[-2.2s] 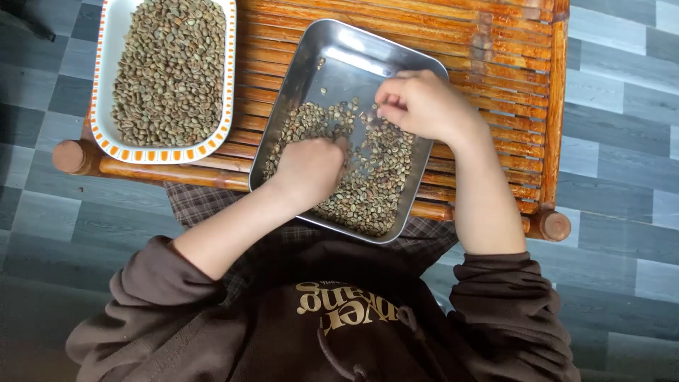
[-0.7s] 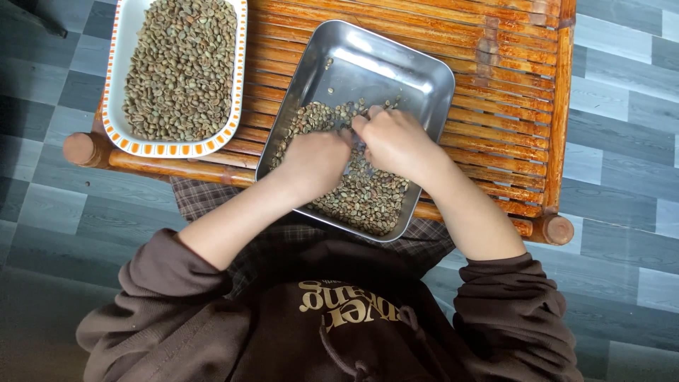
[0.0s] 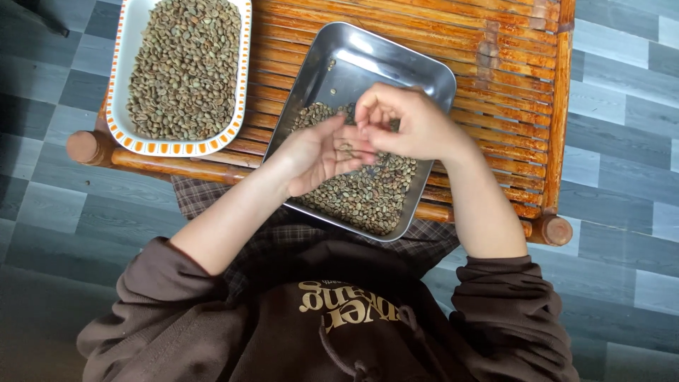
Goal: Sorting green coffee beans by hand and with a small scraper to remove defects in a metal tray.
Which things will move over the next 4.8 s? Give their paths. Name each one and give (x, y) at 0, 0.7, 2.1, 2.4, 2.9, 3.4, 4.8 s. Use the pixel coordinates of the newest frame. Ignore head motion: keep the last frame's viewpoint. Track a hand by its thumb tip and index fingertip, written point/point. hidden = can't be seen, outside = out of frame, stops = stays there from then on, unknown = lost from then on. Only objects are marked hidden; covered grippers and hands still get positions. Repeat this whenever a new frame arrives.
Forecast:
left hand: (339, 114)/(369, 135) (311, 152)/(319, 143) (329, 178)/(335, 176) (326, 173)/(334, 170) (302, 143)/(300, 138) (329, 170)/(332, 165) (291, 133)/(293, 123)
right hand: (369, 126)/(361, 116) (377, 122)/(362, 129) (372, 163)/(366, 165) (370, 167)/(362, 169) (348, 188)/(338, 187) (374, 140)/(366, 140) (366, 173)/(362, 173)

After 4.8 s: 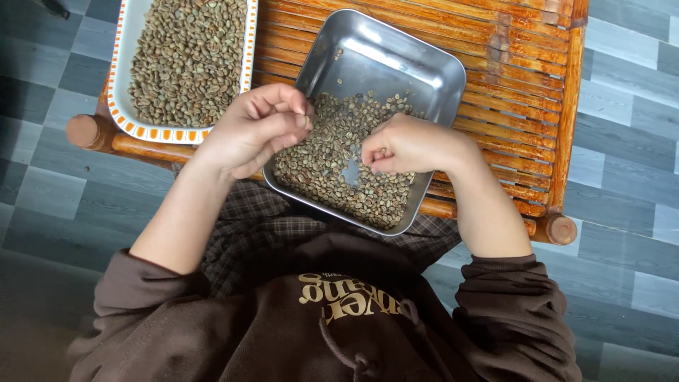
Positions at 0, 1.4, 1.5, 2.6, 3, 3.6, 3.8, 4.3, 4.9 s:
small handful of green coffee beans: (307, 122) hidden hidden hidden hidden hidden hidden (348, 155) hidden
left hand: (302, 124)/(304, 114) (349, 147)/(357, 148) (351, 142)/(352, 147) (344, 162)/(344, 164) (359, 173)/(363, 176) (326, 127)/(340, 130) (327, 128)/(345, 129) (343, 109)/(371, 136) (224, 51)/(227, 54)
right hand: (375, 167)/(370, 167) (400, 164)/(400, 164) (402, 177)/(397, 175) (381, 168)/(380, 168) (404, 134)/(404, 134) (368, 183)/(368, 182) (369, 175)/(369, 177) (370, 145)/(359, 155) (366, 180)/(344, 190)

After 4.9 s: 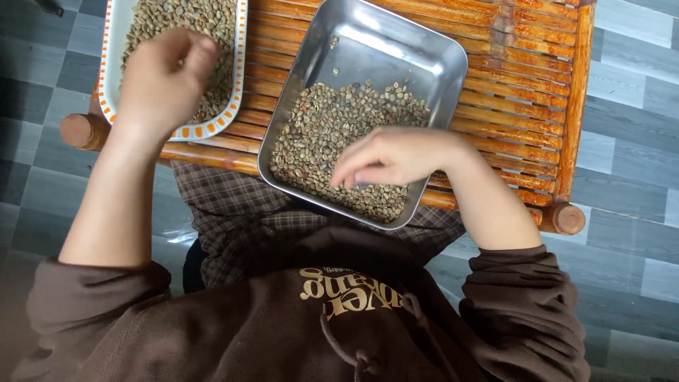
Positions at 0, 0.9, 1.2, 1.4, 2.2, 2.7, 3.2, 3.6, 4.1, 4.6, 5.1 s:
left hand: (206, 46)/(211, 49) (302, 144)/(296, 134) (305, 139)/(302, 134) (320, 143)/(321, 144) (352, 156)/(354, 153) (350, 138)/(348, 145) (366, 158)/(364, 162) (310, 120)/(328, 117) (307, 122)/(334, 124) (320, 138)/(347, 131) (331, 129)/(361, 120)
right hand: (359, 175)/(337, 186) (348, 171)/(336, 170) (352, 162)/(343, 158) (360, 152)/(350, 156) (382, 106)/(370, 116) (379, 118)/(371, 125) (373, 122)/(371, 124) (372, 148)/(366, 150) (364, 158)/(366, 158) (375, 145)/(368, 143) (404, 64)/(401, 60)

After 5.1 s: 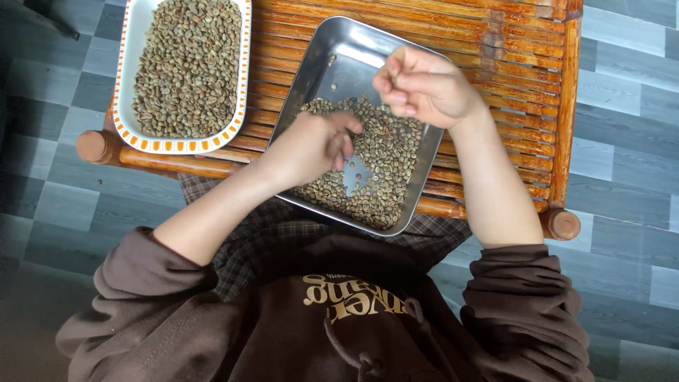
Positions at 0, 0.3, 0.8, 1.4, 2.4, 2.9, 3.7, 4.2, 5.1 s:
left hand: (331, 143)/(359, 134) (301, 122)/(324, 109) (332, 147)/(334, 146) (339, 155)/(338, 149) (340, 144)/(335, 143) (314, 134)/(315, 129) (337, 159)/(333, 159) (346, 167)/(340, 154) (327, 151)/(335, 153)
right hand: (399, 80)/(395, 77) (358, 154)/(352, 156) (357, 165)/(356, 163) (357, 164)/(368, 161) (370, 151)/(366, 154) (355, 162)/(352, 160) (357, 167)/(362, 160) (359, 169)/(368, 169) (366, 175)/(367, 172)

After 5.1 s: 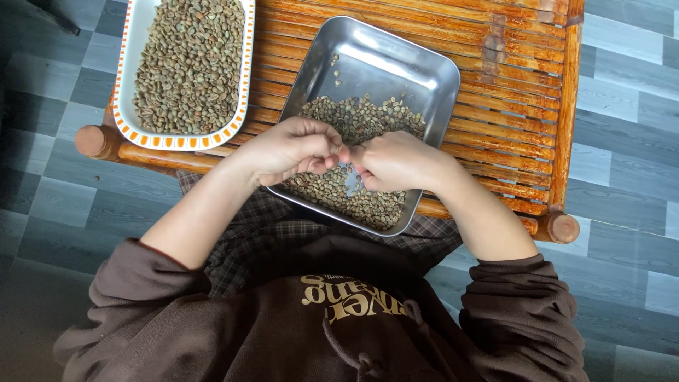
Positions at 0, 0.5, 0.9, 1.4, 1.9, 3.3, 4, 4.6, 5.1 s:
left hand: (332, 151)/(339, 153) (330, 162)/(339, 158) (333, 149)/(349, 144) (346, 108)/(370, 131) (232, 82)/(226, 61) (367, 154)/(368, 154) (321, 137)/(335, 145) (332, 147)/(340, 154) (341, 176)/(345, 172)
right hand: (370, 176)/(370, 173) (366, 173)/(372, 172) (370, 169)/(369, 168) (373, 130)/(360, 140) (375, 171)/(365, 172) (396, 123)/(385, 115) (385, 164)/(379, 163) (378, 157)/(374, 158) (375, 167)/(368, 168)

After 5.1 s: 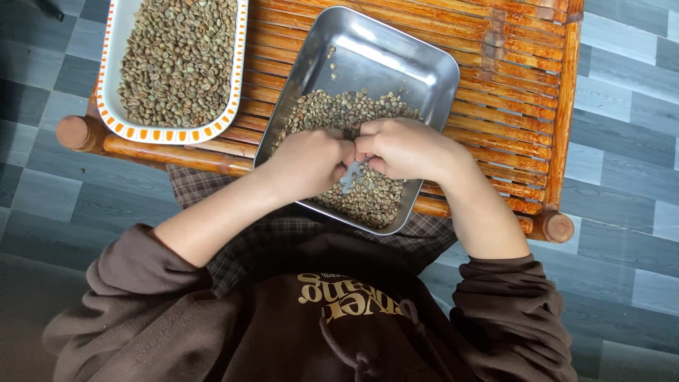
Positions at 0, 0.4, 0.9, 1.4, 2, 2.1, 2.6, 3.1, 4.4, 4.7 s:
left hand: (339, 169)/(343, 165) (346, 158)/(354, 155) (345, 150)/(346, 155) (360, 104)/(361, 98) (336, 152)/(337, 146) (336, 156)/(338, 149) (312, 118)/(311, 113) (312, 147)/(318, 143) (185, 12)/(204, 10) (124, 38)/(126, 29)
right hand: (374, 161)/(367, 161) (377, 153)/(368, 146) (371, 153)/(371, 146) (369, 97)/(354, 99) (367, 136)/(363, 140) (371, 146)/(366, 149) (350, 156)/(341, 155) (357, 152)/(352, 153) (280, 67)/(257, 41) (353, 128)/(337, 132)

